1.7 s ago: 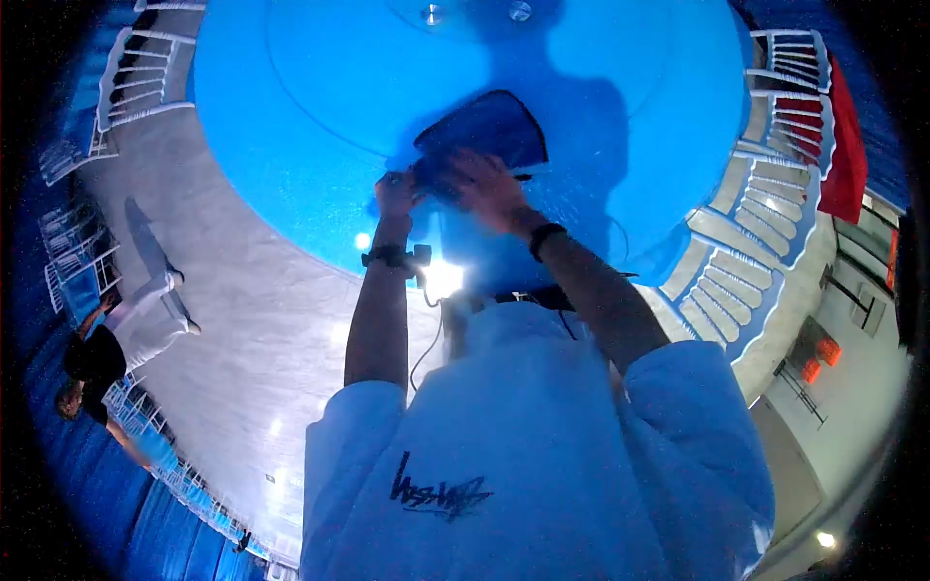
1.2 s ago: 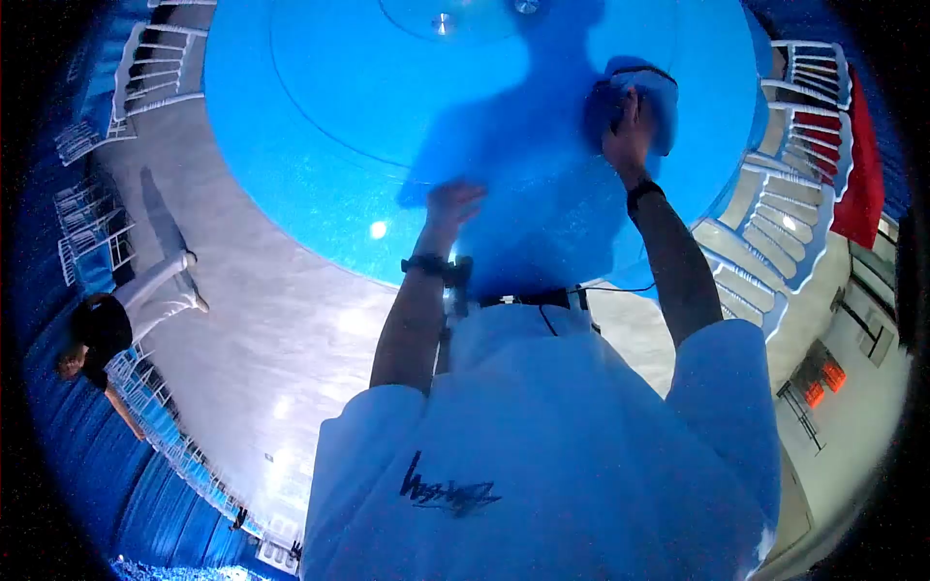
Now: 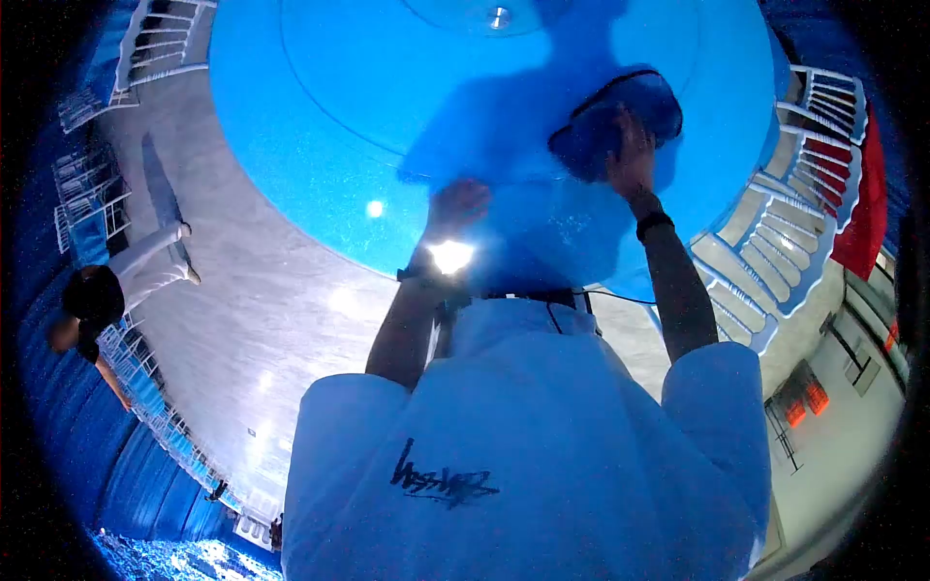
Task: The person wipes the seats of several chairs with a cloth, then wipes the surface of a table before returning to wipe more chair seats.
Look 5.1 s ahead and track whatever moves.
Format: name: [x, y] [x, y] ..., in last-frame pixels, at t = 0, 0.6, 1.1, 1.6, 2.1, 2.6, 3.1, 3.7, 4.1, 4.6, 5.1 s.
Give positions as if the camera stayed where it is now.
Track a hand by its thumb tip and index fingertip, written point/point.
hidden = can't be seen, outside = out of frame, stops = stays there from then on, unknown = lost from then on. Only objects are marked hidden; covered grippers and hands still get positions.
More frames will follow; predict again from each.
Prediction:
dark cleaning cloth: [616, 125] [525, 139] [636, 89] [487, 111] [670, 88] [588, 130] [632, 133] [566, 141] [644, 67] [563, 94] [620, 122]
round glass turntable: [485, 17] outside outside outside outside [494, 16] [505, 50] [501, 22] [502, 5] outside outside
left hand: [459, 190]/[465, 180] [398, 159]/[401, 162] [414, 170]/[426, 164] [463, 195]/[464, 185] [419, 162]/[427, 159] [506, 189]/[506, 179] [424, 167]/[429, 160] [474, 176]/[470, 184] [404, 148]/[416, 152] [450, 175]/[458, 171] [409, 164]/[412, 162]
right hand: [611, 150]/[617, 112] [493, 194]/[479, 159] [623, 91]/[631, 61] [469, 177]/[450, 142] [659, 98]/[665, 69] [558, 160]/[550, 124] [612, 148]/[623, 113] [562, 178]/[542, 146] [633, 68]/[638, 36] [548, 134]/[526, 103] [594, 139]/[605, 106]

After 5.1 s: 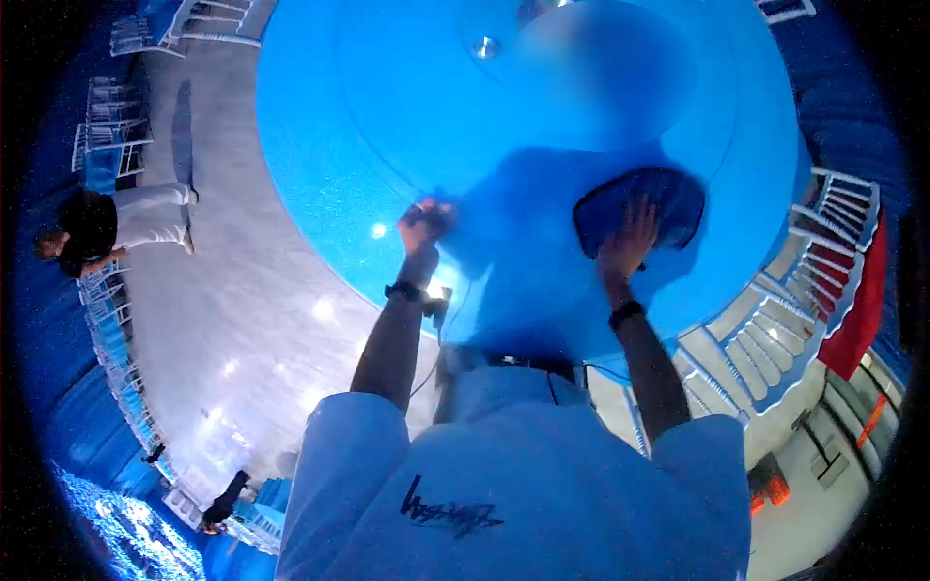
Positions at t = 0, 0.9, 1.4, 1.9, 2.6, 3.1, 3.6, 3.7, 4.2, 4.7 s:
dark cleaning cloth: [639, 214] [521, 223] [588, 222] [563, 221] [633, 202] [644, 168] [485, 123] [493, 136] [712, 195] [587, 219]
round glass turntable: [546, 32] [503, 28] [540, 20] [543, 18] [542, 19] [541, 20] [549, 19] stops
left hand: [428, 207]/[431, 206] [376, 173]/[374, 171] [422, 222]/[429, 210] [392, 178]/[388, 179] [383, 187]/[384, 175] [377, 150]/[382, 148] [393, 166]/[403, 165] [402, 176]/[405, 182] [407, 179]/[419, 183] [451, 219]/[452, 207]
right hand: [612, 224]/[629, 195] [476, 245]/[489, 211] [570, 245]/[580, 209] [531, 238]/[542, 202] [624, 215]/[633, 185] [607, 163]/[626, 137] [441, 161]/[429, 128] [464, 172]/[448, 146] [688, 182]/[705, 161] [545, 248]/[543, 214]

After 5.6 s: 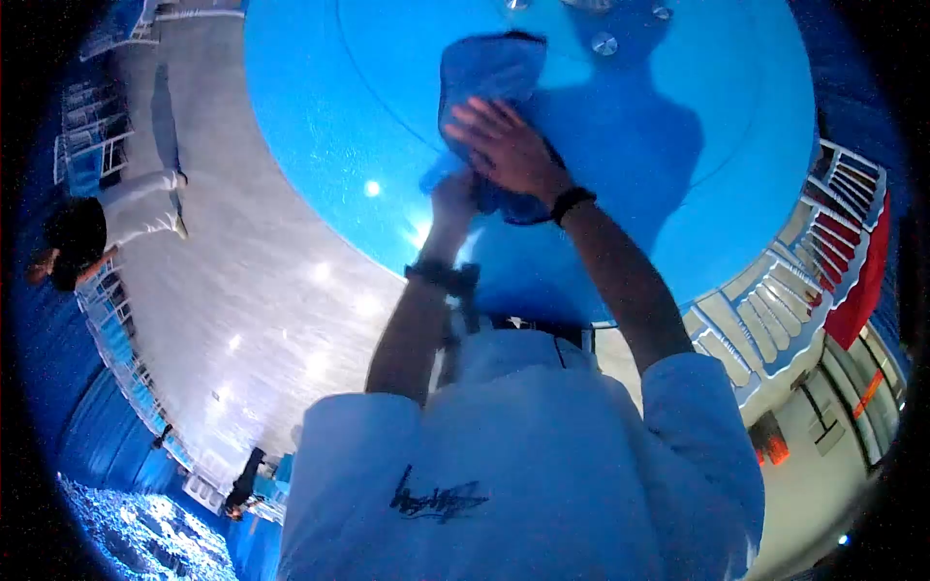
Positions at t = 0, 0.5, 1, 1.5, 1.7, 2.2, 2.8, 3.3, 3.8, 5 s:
dark cleaning cloth: [497, 123] [661, 209] [571, 211] [588, 219] [611, 215] [559, 220] [589, 213] [598, 222] [547, 211] [570, 223]
round glass turntable: [570, 20] [544, 50] [544, 48] [561, 47] [572, 20] [587, 16] [584, 38] [569, 39] [571, 31] [571, 31]
left hand: [479, 187]/[476, 174] [408, 127]/[412, 127] [451, 167]/[461, 161] [409, 141]/[415, 135] [417, 141]/[416, 134] [505, 212]/[508, 199] [446, 176]/[454, 169] [413, 142]/[414, 136] [471, 181]/[481, 183] [475, 195]/[477, 181]
right hand: [479, 149]/[457, 121] [684, 193]/[704, 192] [598, 207]/[589, 197] [630, 212]/[621, 204] [650, 205]/[640, 204] [591, 205]/[586, 206] [612, 204]/[606, 201] [637, 203]/[632, 203] [565, 201]/[570, 202] [609, 211]/[606, 206]

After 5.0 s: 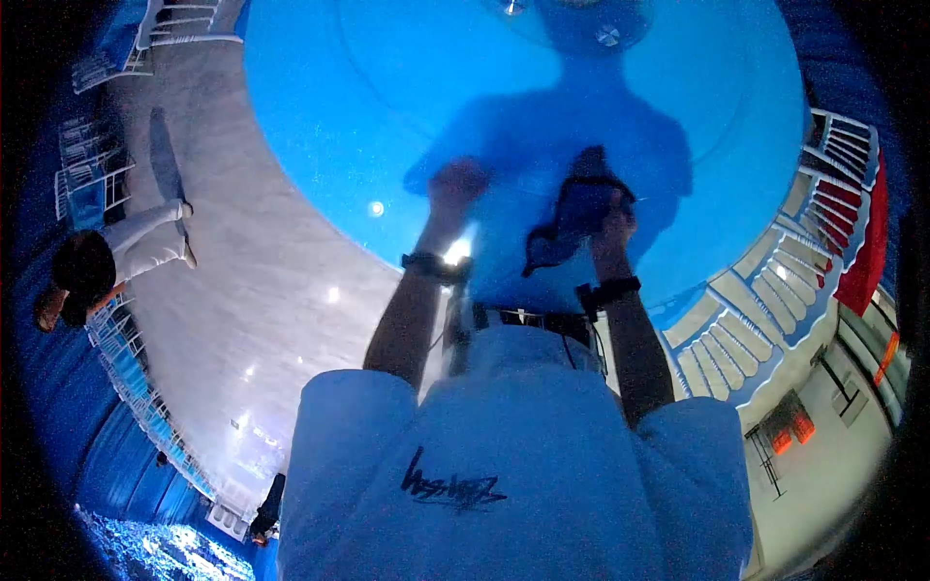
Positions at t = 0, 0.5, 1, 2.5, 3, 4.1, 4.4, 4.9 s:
dark cleaning cloth: [581, 212] [573, 199] [544, 211] [447, 276] [604, 300] [464, 266] [454, 207] [593, 198]
round glass turntable: [564, 17] outside [582, 124] stops
left hand: [487, 189]/[487, 176] [442, 168]/[448, 165] [516, 213]/[512, 200] [449, 285]/[427, 265] [607, 315]/[608, 289] [471, 268]/[449, 245] [462, 206]/[432, 188] [597, 211]/[592, 178]
right hand: [618, 195]/[614, 192] [588, 190]/[581, 188] [534, 205]/[541, 192] [458, 295]/[443, 274] [611, 327]/[613, 306] [475, 276]/[461, 252] [472, 219]/[463, 190] [598, 223]/[604, 191]

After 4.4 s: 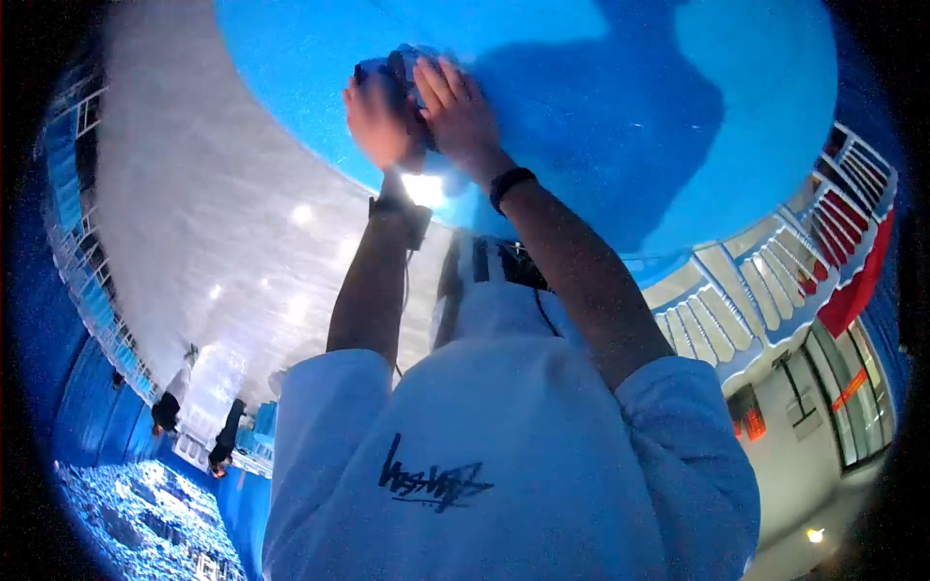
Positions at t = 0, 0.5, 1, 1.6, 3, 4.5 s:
dark cleaning cloth: [408, 94] [589, 111] [736, 187] [605, 176] [757, 201] [626, 228]
left hand: [420, 94]/[384, 70] [591, 128]/[591, 86] [726, 205]/[742, 185] [593, 199]/[605, 168] [746, 219]/[764, 203] [613, 245]/[631, 216]
right hand: [431, 111]/[422, 73] [590, 143]/[604, 107] [727, 206]/[753, 196] [599, 204]/[623, 175] [739, 216]/[768, 204] [622, 247]/[639, 220]

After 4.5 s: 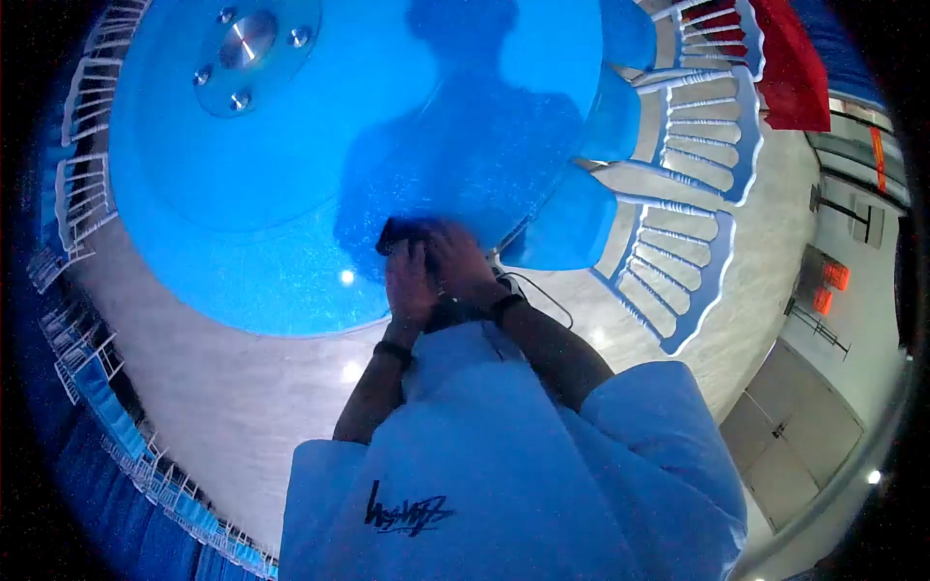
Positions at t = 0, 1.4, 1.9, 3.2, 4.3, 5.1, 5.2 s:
dark cleaning cloth: [424, 250] [502, 5] [461, 131] [301, 359] [291, 313] [231, 296] [214, 295]
left hand: [430, 270]/[416, 239] [522, 24]/outside [478, 164]/[465, 127] [281, 402]/[273, 401] [292, 341]/[276, 339] [253, 301]/[233, 292] [234, 301]/[217, 292]
right hand: [436, 266]/[428, 236] [516, 17]/outside [477, 144]/[473, 112] [335, 310]/[335, 307] [319, 311]/[298, 297] [236, 294]/[218, 287] [218, 294]/[202, 288]

